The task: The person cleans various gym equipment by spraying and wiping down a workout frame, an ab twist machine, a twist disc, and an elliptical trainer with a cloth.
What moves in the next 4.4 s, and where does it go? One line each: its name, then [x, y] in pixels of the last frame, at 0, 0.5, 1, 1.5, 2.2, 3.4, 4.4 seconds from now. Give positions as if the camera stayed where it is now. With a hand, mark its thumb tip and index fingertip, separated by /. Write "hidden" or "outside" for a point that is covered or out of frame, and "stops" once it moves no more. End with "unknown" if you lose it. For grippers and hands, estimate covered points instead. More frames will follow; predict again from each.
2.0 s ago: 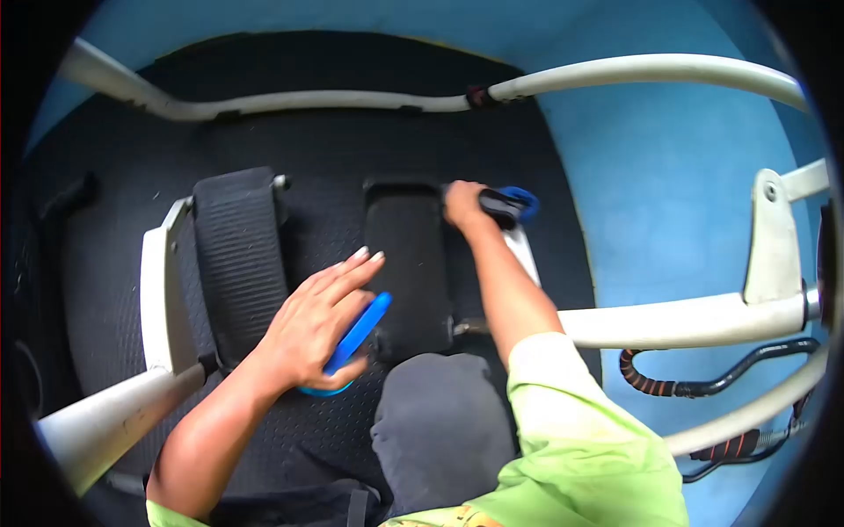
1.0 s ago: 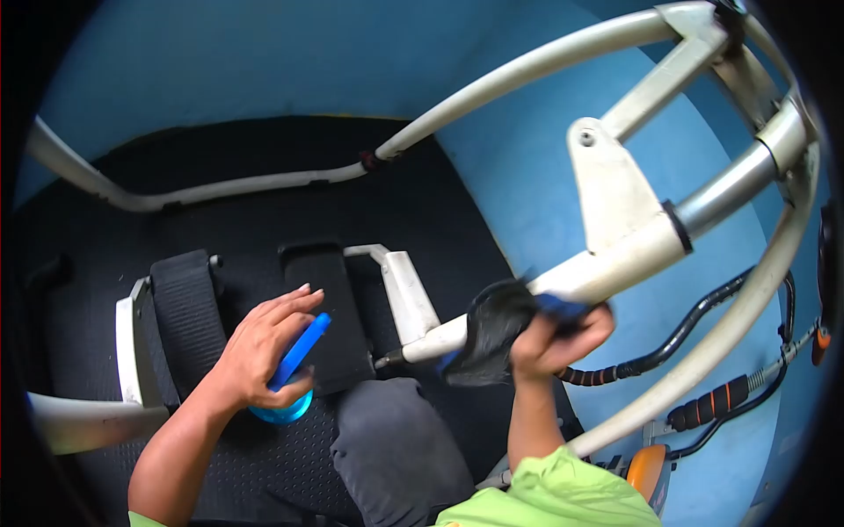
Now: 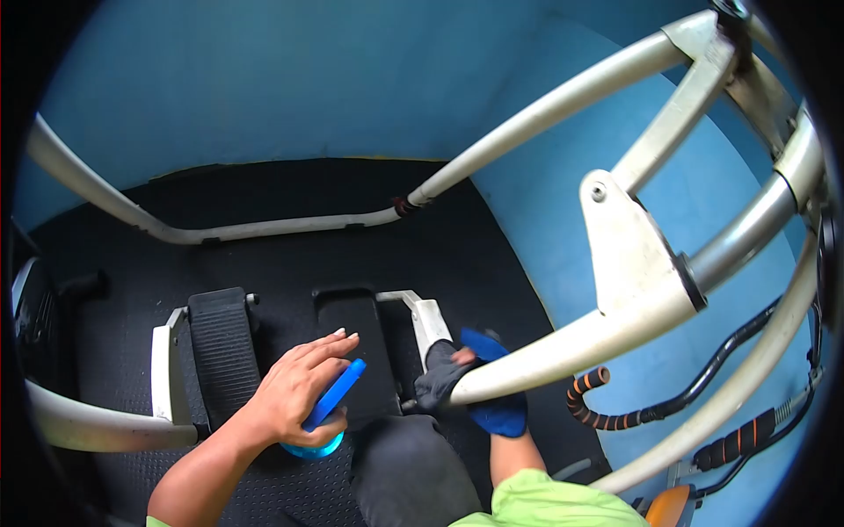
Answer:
blue spray bottle: [319, 422] [338, 412] [322, 422] [288, 407] [314, 460] [285, 451] [96, 375]
blue and grey cleaning cloth: [472, 382] [671, 305] [630, 276] [643, 279] [717, 104] [597, 233] [172, 160]
left hand: [332, 419]/[349, 373] [363, 408]/[383, 355] [358, 409]/[384, 339] [318, 389]/[337, 314] [366, 443]/[413, 317] [326, 440]/[369, 346] [122, 332]/[158, 228]
right hand: [496, 362]/[464, 379] [610, 282]/[649, 233] [591, 249]/[621, 181] [603, 253]/[627, 181] [661, 99]/[685, 91] [559, 260]/[518, 198] [190, 126]/[181, 147]

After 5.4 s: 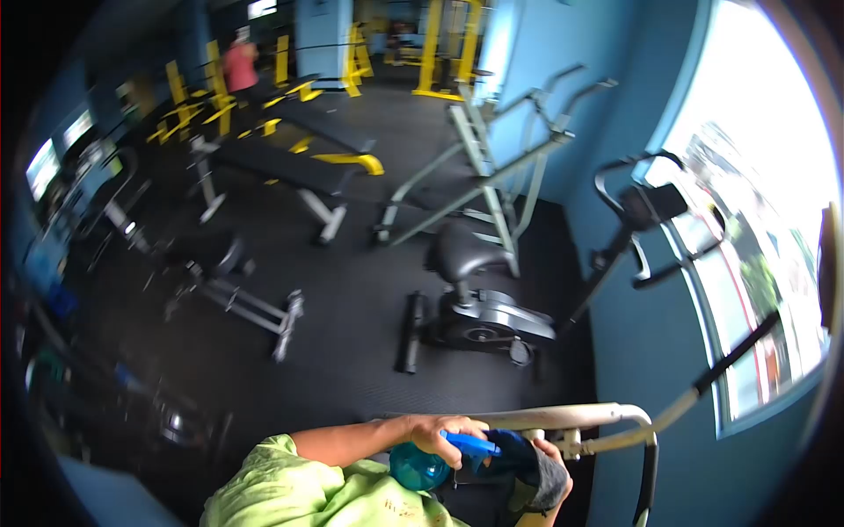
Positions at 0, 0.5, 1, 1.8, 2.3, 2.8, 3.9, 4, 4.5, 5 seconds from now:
blue spray bottle: [429, 461] [371, 502] [279, 479] [199, 462] [224, 503] outside outside stops
blue and grey cleaning cloth: [521, 469] [361, 423] [283, 378] [151, 386] [130, 439] [162, 512] outside outside outside outside
left hand: [452, 470]/[484, 465] [392, 477]/[399, 455] [284, 464]/[289, 432] [192, 446]/[181, 442] [212, 502]/[207, 515] outside outside outside stops
right hand: [540, 456]/[536, 439] [370, 436]/[356, 433] [284, 379]/[278, 375] [143, 376]/[145, 381] [135, 441]/[127, 443] [151, 502]/[148, 497] outside outside outside outside

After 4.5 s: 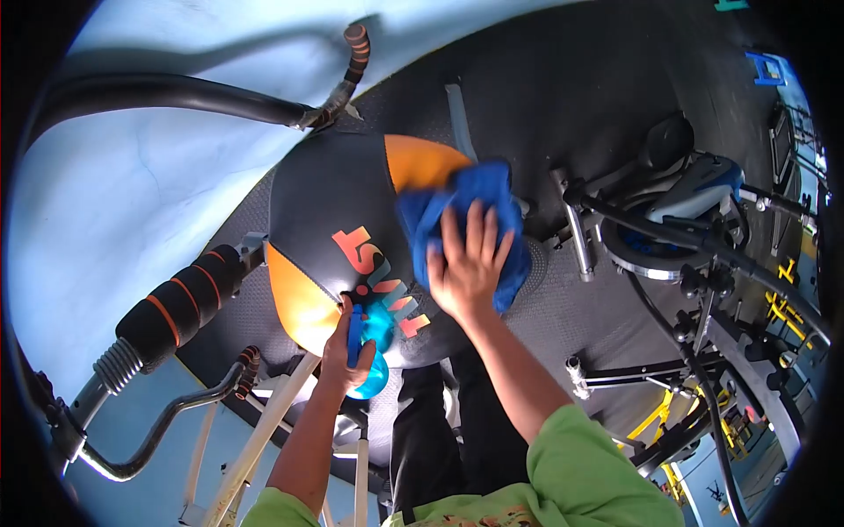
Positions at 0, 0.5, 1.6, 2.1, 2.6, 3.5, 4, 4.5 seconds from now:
blue spray bottle: [365, 358] [366, 357] [363, 360] [360, 363] [336, 415] [344, 434] [341, 422] [355, 421]
blue and grey cleaning cloth: [464, 231] [410, 206] [364, 217] [312, 175] [302, 234] [388, 322] [409, 319] [427, 335]
left hand: [371, 345]/[345, 298] [370, 342]/[342, 297] [369, 342]/[346, 300] [364, 342]/[336, 299] [340, 404]/[324, 384] [348, 423]/[336, 403] [347, 412]/[333, 390] [359, 412]/[347, 387]
right hand: [435, 248]/[450, 213] [368, 242]/[370, 201] [358, 256]/[336, 225] [276, 188]/[284, 151] [285, 269]/[277, 230] [352, 346]/[346, 318] [361, 336]/[365, 301] [402, 366]/[397, 341]

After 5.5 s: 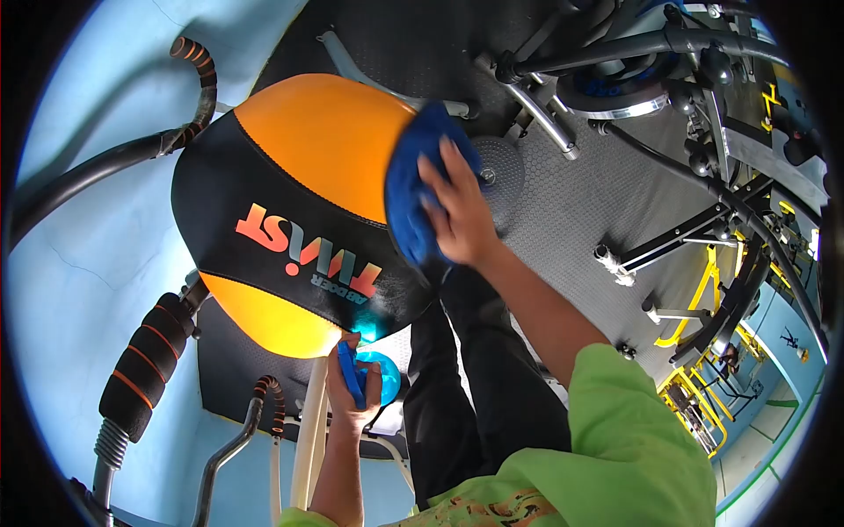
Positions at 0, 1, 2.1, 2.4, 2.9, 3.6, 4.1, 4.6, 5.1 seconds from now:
blue spray bottle: [369, 378] outside [221, 520] outside outside outside outside outside hidden
blue and grey cleaning cloth: [426, 184] [430, 432] [209, 499] [190, 500] outside [131, 526] hidden hidden hidden
left hand: [377, 367]/[355, 339] outside [223, 518]/[197, 508] outside outside outside outside outside unknown
right hand: [422, 204]/[422, 163] [410, 421]/[377, 403] [204, 429]/[205, 434] [181, 496]/[185, 496] outside outside/[139, 521] [141, 516]/[120, 524] unknown

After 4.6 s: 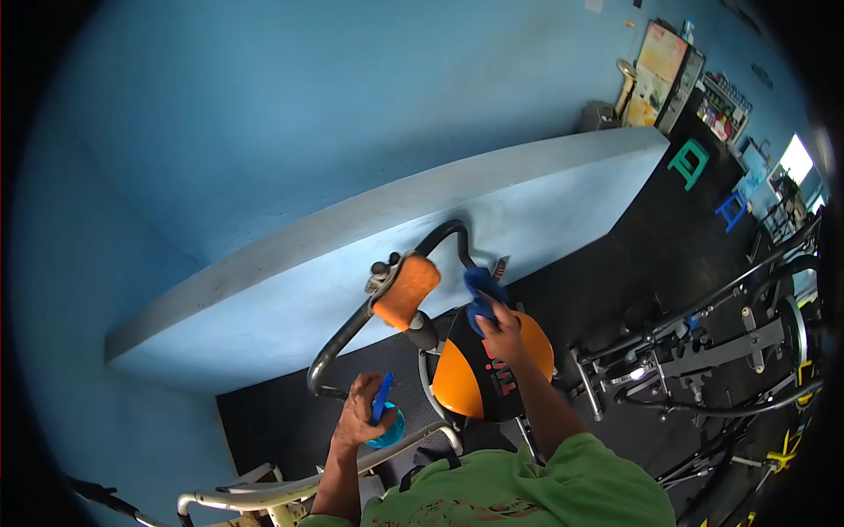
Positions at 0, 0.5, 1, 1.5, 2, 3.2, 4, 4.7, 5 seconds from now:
blue spray bottle: [384, 418] [445, 359] [459, 317] [465, 272] [461, 278] [369, 431] [340, 446] [347, 477] [364, 468]
blue and grey cleaning cloth: [484, 296] [445, 226] [460, 231] [471, 273] [466, 288] [420, 316] [379, 336] [410, 329] [417, 317]
left hand: [392, 415]/[389, 384] [449, 359]/[442, 331] [462, 317]/[456, 298] [465, 266]/[453, 249] [462, 272]/[445, 253] [373, 432]/[360, 406] [345, 450]/[332, 423] [352, 478]/[339, 452] [371, 470]/[362, 445]
right hand: [476, 318]/[479, 296] [451, 243]/[449, 219] [448, 242]/[460, 222] [457, 280]/[471, 267] [459, 292]/[465, 287] [386, 322]/[392, 303] [377, 346]/[389, 318] [409, 324]/[412, 313] [402, 327]/[423, 307]

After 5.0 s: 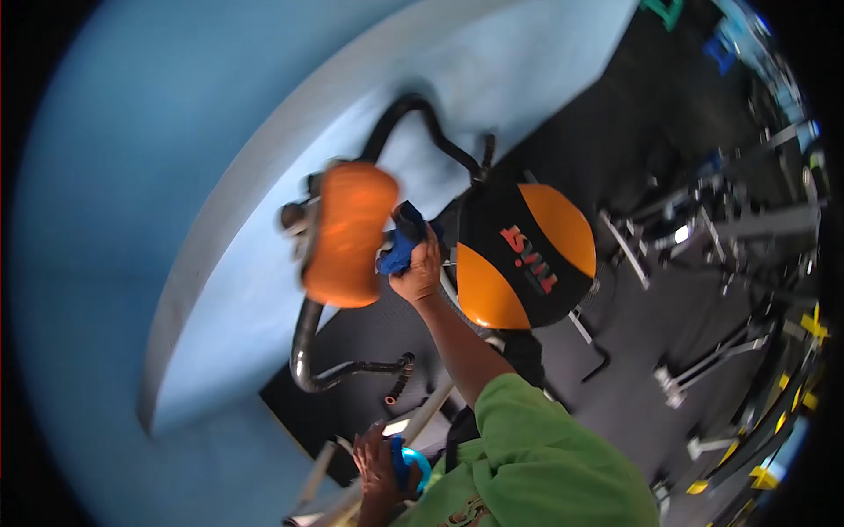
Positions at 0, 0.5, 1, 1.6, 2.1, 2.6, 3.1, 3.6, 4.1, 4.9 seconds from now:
blue spray bottle: [407, 468] [435, 443] [526, 426] [660, 446] [701, 444] [703, 377] [645, 231] [548, 160] [526, 174] [539, 147]
blue and grey cleaning cloth: [405, 240] [454, 266] [570, 370] [691, 406] [710, 390] [723, 339] [671, 241] [584, 204] hidden hidden
left hand: [417, 467]/[395, 441] [444, 439]/[424, 416] [531, 427]/[543, 390] [666, 447]/[681, 412] [706, 445]/[720, 416] [712, 377]/[721, 346] [650, 230]/[641, 199] [551, 149]/[539, 129] [553, 135]/[536, 125] [547, 133]/[533, 131]
right hand: [391, 260]/[408, 225] [448, 281]/[451, 276] [580, 411]/[578, 392] [696, 405]/[706, 382] [704, 384]/[693, 377] [730, 339]/[710, 333] [682, 245]/[674, 232] [588, 203]/[585, 202] [527, 160]/[524, 150] [512, 182]/[516, 176]

